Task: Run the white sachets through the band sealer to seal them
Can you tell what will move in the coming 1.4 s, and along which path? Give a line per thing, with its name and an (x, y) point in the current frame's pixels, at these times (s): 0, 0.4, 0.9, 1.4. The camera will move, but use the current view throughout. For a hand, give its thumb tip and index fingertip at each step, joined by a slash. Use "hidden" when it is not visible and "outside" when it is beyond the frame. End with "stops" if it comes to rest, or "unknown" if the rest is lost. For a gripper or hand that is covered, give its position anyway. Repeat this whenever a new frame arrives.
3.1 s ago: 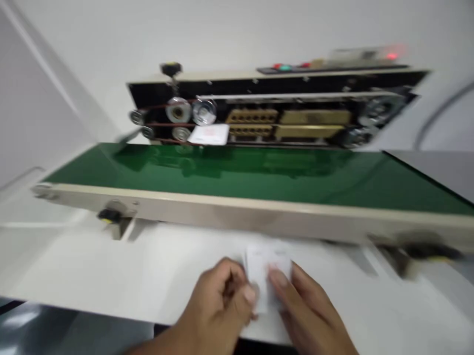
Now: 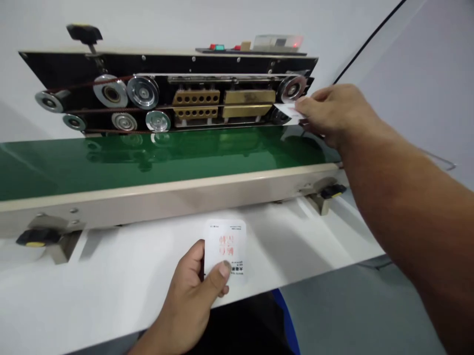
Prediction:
white sachet with red print: (291, 111) (269, 117) stops
white sachet with red print: (226, 248) (226, 250) (240, 241) (221, 264)
left hand: (228, 256)/(230, 249) (229, 263)/(230, 260) (218, 251)/(215, 267) (207, 245)/(206, 258)
right hand: (293, 100)/(297, 101) (238, 244)/(235, 208) (245, 242)/(242, 224) (216, 247)/(230, 254)

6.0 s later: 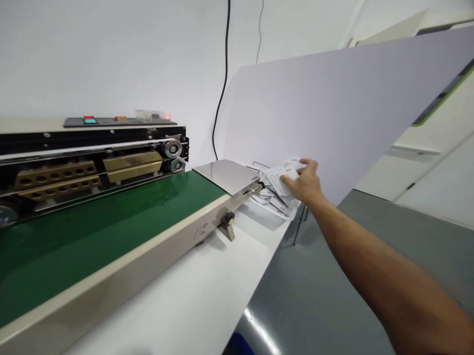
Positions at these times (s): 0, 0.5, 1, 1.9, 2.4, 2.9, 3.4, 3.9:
stack of white sachets: (286, 177) (297, 164) (190, 283) outside outside outside outside outside
right hand: (281, 178)/(298, 162) (300, 158)/(318, 148) (209, 290)/(232, 237) outside/(103, 315) outside/(70, 351) outside (90, 351)/(97, 328) (101, 328)/(127, 332)

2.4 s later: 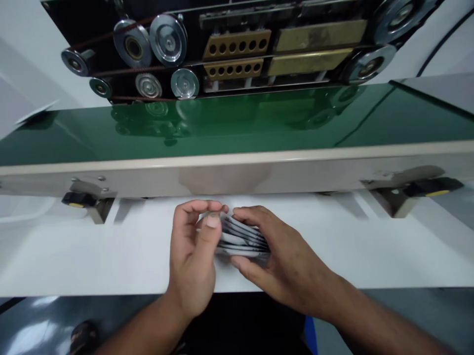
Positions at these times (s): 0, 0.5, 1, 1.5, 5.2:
stack of white sachets: (238, 237) (235, 241) (237, 244) (226, 247) hidden
white sachet with red print: hidden hidden (245, 242) (247, 238) (364, 72)
left hand: (212, 213)/(208, 207) (203, 229)/(200, 212) (220, 236)/(233, 206) (231, 246)/(239, 204) unknown
right hand: (241, 252)/(231, 215) (234, 251)/(224, 222) (252, 226)/(247, 214) (254, 217)/(263, 233) (425, 31)/outside

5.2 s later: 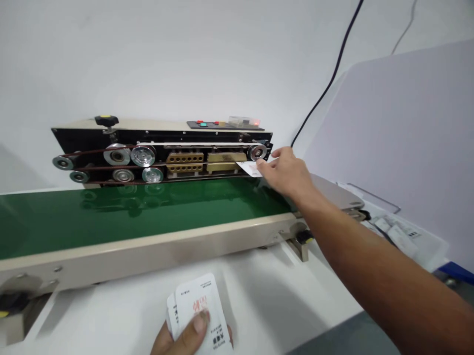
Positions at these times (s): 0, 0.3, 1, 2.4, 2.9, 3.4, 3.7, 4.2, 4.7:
stack of white sachets: hidden (196, 326) (183, 329) hidden hidden (177, 309) (183, 325) (177, 321) (182, 322)
white sachet with red print: (252, 169) (63, 172) stops
white sachet with red print: hidden (202, 317) (221, 300) (295, 172) (264, 164) (237, 164) stops
white sachet with red print: hidden hidden (186, 327) hidden hidden (184, 295) (203, 304) (212, 318) (207, 302)
right hand: (261, 163)/(271, 158) (217, 308)/(231, 259) (226, 304)/(219, 306) (295, 175)/(300, 166) (268, 156)/(270, 163) (212, 291)/(217, 272) (203, 308)/(207, 310) (220, 305)/(223, 292) (220, 286)/(227, 263)

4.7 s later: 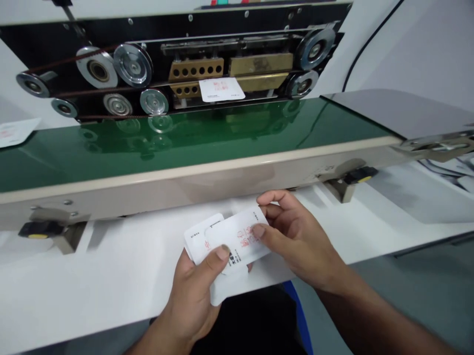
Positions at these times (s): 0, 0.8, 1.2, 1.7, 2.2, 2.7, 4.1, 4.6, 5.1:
stack of white sachets: (213, 251) hidden hidden (226, 254) (217, 249) (221, 255) hidden hidden (229, 258)
white sachet with red print: (238, 238) (401, 155) (370, 75) (326, 79) (285, 87) stops
white sachet with red print: hidden hidden hidden hidden hidden (243, 219) (378, 123) (364, 64) (326, 76)
right hand: (255, 225)/(262, 204) (389, 123)/(369, 142) (371, 49)/(369, 57) (317, 56)/(321, 66) (220, 263)/(232, 223) (254, 222)/(252, 219) (378, 128)/(364, 122) (366, 63)/(368, 69) (339, 71)/(350, 61)

